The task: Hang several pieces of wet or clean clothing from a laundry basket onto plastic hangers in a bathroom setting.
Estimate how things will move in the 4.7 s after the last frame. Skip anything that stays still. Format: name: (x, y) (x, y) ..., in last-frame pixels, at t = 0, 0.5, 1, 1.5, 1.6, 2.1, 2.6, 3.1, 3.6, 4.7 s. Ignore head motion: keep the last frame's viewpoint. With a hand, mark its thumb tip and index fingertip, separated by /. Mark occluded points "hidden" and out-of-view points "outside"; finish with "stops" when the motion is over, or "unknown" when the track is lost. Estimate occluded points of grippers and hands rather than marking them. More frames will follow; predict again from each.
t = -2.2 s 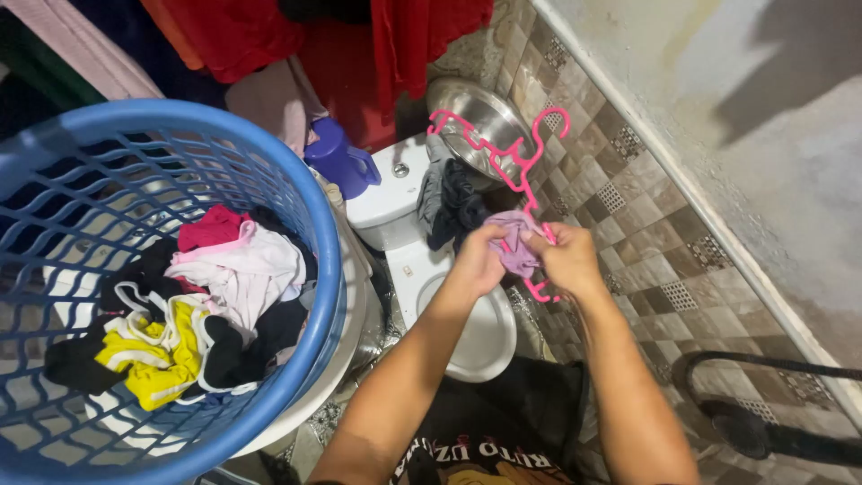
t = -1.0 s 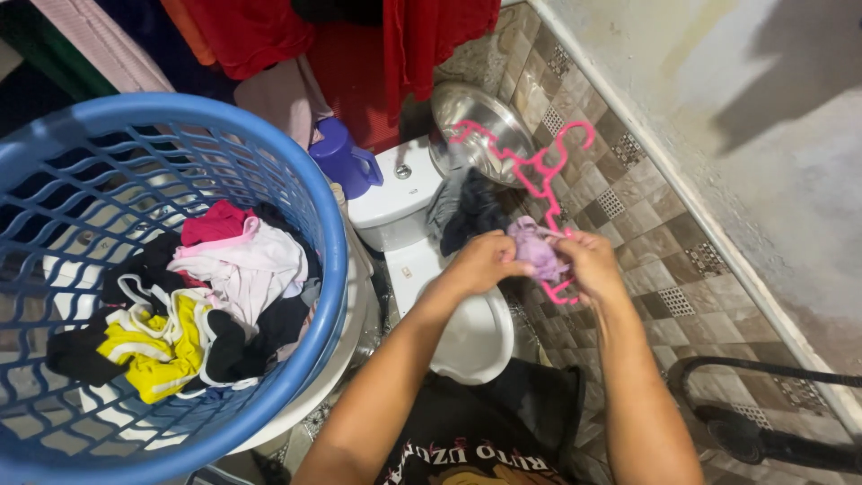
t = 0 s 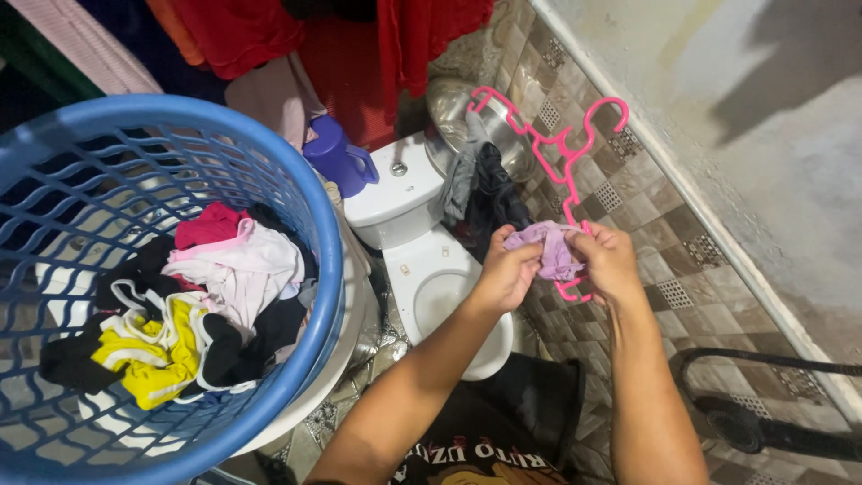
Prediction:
pink plastic hanger with gray and black clothes: (558, 151) (538, 143) (513, 147) (522, 142) (523, 143) (537, 143) (548, 143) (570, 144) (573, 148) (580, 145)
small lilac garment: (550, 249) (539, 238) (525, 243) (527, 245) (527, 243) (537, 239) (546, 248) (552, 250) (513, 252) (538, 274)
left hand: (536, 246)/(518, 221) (545, 222)/(536, 213) (505, 230)/(509, 216) (525, 245)/(514, 219) (516, 244)/(485, 218) (536, 253)/(532, 242) (531, 253)/(527, 255) (480, 259)/(495, 254) (456, 229)/(471, 225) (482, 272)/(478, 270)
right hand: (570, 234)/(563, 236) (534, 252)/(544, 232) (547, 230)/(536, 232) (549, 227)/(536, 225) (546, 223)/(535, 223) (559, 224)/(546, 223) (568, 229)/(562, 234) (589, 232)/(580, 227) (576, 243)/(574, 225) (617, 252)/(610, 245)

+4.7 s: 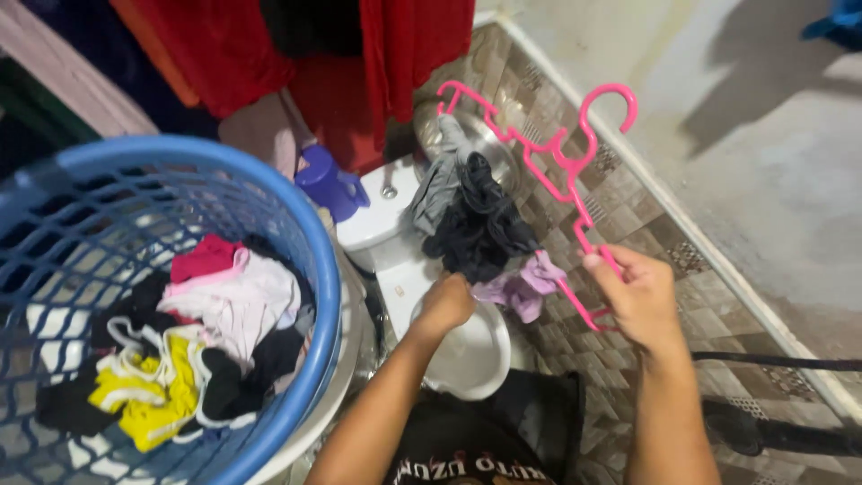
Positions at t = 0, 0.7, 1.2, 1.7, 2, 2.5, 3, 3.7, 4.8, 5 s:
pink plastic hanger with gray and black clothes: (550, 162) (658, 190) (564, 169) (567, 201) (565, 229) (683, 251) outside hidden hidden hidden
small lilac garment: (523, 287) (638, 306) (553, 244) (519, 227) (528, 258) (547, 270) (691, 100) hidden hidden hidden
left hand: (468, 288)/(464, 286) (503, 158)/(467, 92) (457, 194)/(464, 203) (554, 347)/(557, 306) (518, 251)/(530, 201) (573, 206)/(587, 188) outside unknown
right hand: (591, 261)/(585, 255) (725, 239)/(715, 236) (582, 202)/(593, 186) (556, 246)/(548, 237) (582, 291)/(569, 283) (687, 314)/(674, 294) outside unknown

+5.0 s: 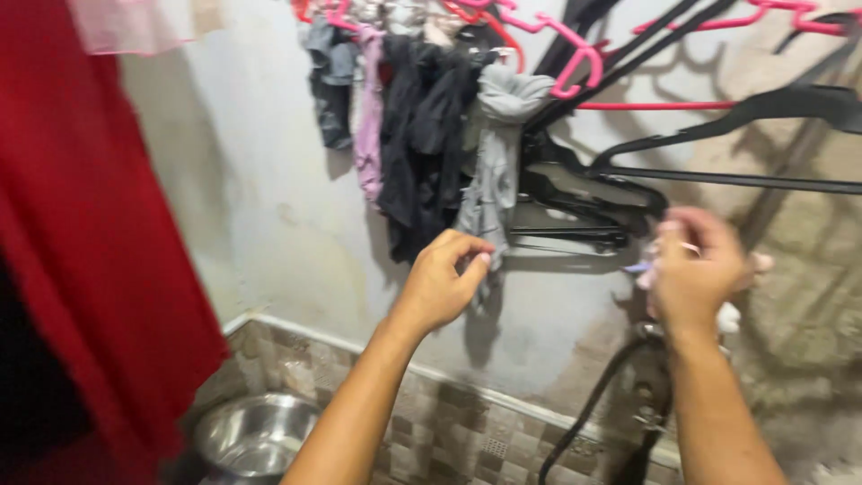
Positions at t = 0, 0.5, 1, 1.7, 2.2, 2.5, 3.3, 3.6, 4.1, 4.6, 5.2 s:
black plastic hanger: (795, 115) (836, 91) (790, 90) (564, 358) (305, 452) (265, 466) outside (133, 443) (273, 332) (401, 319) (411, 335)
pale pink shirt with pink collar: outside outside outside outside outside outside outside outside (217, 440) (369, 412) (336, 480)
left hand: (484, 257)/(489, 248) (612, 289)/(621, 280) (553, 254)/(556, 239) (453, 379)/(447, 357) (232, 478)/(224, 467) outside outside outside (206, 276)/(220, 302) (319, 387)/(320, 374) (355, 379)/(353, 388)
right hand: (674, 221)/(686, 214) (815, 155)/(817, 155) (746, 153)/(748, 151) (572, 423)/(560, 416) (387, 444)/(388, 409) (330, 462)/(324, 464) outside (183, 455)/(177, 451) (342, 348)/(318, 330) (413, 350)/(413, 344) (431, 365)/(426, 356)

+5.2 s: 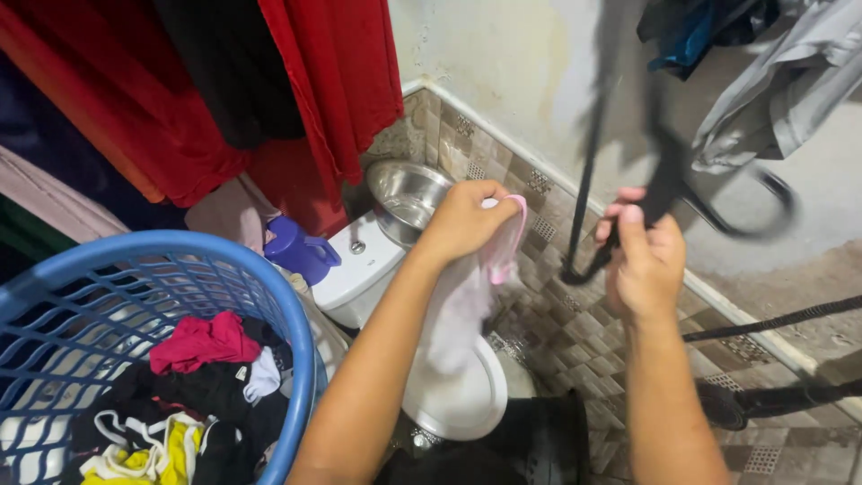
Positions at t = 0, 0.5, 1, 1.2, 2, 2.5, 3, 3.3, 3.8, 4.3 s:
black plastic hanger: (665, 168) (580, 195) (532, 203) (544, 207) (517, 188) (525, 216) (544, 238) (564, 238) (592, 242) (557, 246)
pale pink shirt with pink collar: (471, 290) (452, 268) (486, 261) (508, 249) (478, 268) (498, 295) (501, 282) (530, 279) (544, 305) (518, 286)
left hand: (515, 200)/(507, 208) (479, 182)/(480, 199) (434, 201)/(416, 183) (462, 204)/(455, 195) (429, 195)/(440, 195) (443, 205)/(451, 205) (433, 224)/(418, 218) (442, 234)/(431, 220) (460, 244)/(444, 237) (460, 238)/(458, 238)
right hand: (618, 212)/(612, 199) (541, 226)/(535, 217) (564, 228)/(556, 226) (561, 230)/(556, 224) (542, 262)/(551, 229) (541, 249)/(540, 204) (576, 245)/(577, 263) (596, 244)/(595, 259) (627, 243)/(638, 267) (592, 237)/(635, 203)

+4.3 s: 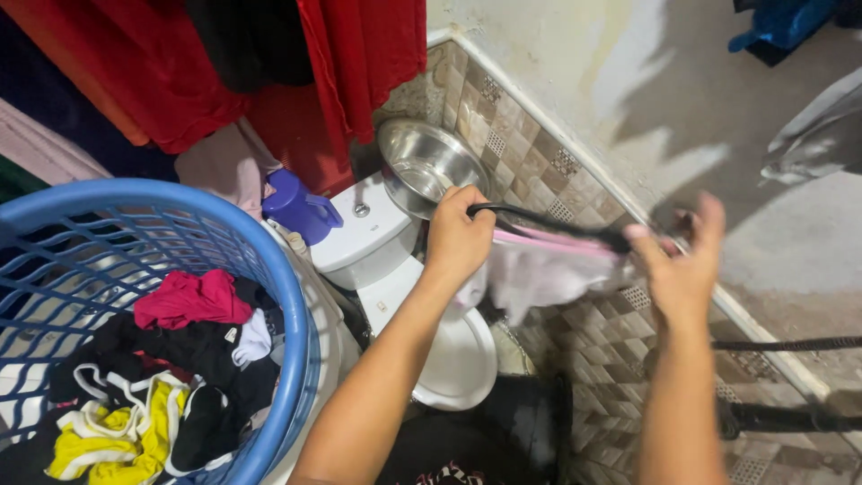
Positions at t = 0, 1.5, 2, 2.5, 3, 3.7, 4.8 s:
black plastic hanger: (593, 233) (616, 233) (575, 219) (579, 157) (554, 93) hidden hidden
pale pink shirt with pink collar: (545, 272) (485, 282) (528, 252) (537, 247) (527, 230) outside outside
left hand: (486, 213)/(484, 212) (481, 229)/(484, 222) (456, 196)/(457, 191) (521, 206)/(518, 184) (491, 125)/(487, 91) outside outside
right hand: (633, 227)/(687, 195) (503, 242)/(502, 219) (600, 253)/(599, 243) (591, 227)/(579, 215) (626, 185)/(635, 143) outside outside

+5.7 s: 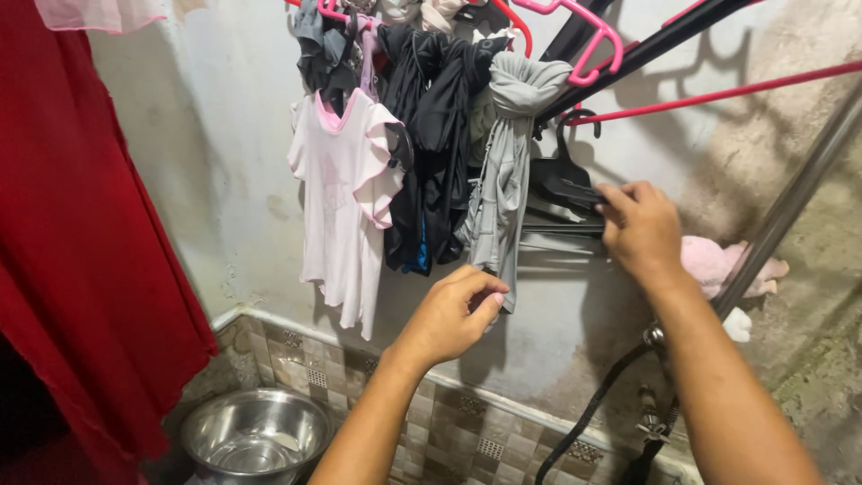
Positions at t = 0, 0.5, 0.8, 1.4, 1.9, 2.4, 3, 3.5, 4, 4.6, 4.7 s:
black plastic hanger: (566, 181) (597, 158) (651, 135) (652, 89) (488, 73) (314, 338) (63, 475) outside (172, 386) (323, 330) (329, 339)
magenta garment: outside outside outside outside outside outside outside outside outside (253, 420) (303, 417)
left hand: (500, 297)/(504, 290) (501, 302)/(503, 296) (498, 295)/(504, 285) (505, 165)/(480, 121) (344, 149)/(343, 134) (291, 425)/(267, 430) outside outside outside (273, 333)/(258, 324) (313, 334)/(299, 327)
right hand: (602, 208)/(598, 188) (703, 177)/(681, 158) (785, 167)/(758, 149) (763, 128)/(761, 98) (618, 136)/(647, 85) (323, 326)/(312, 277) outside outside (124, 482)/(108, 476) (300, 369)/(302, 363) (311, 374)/(313, 375)

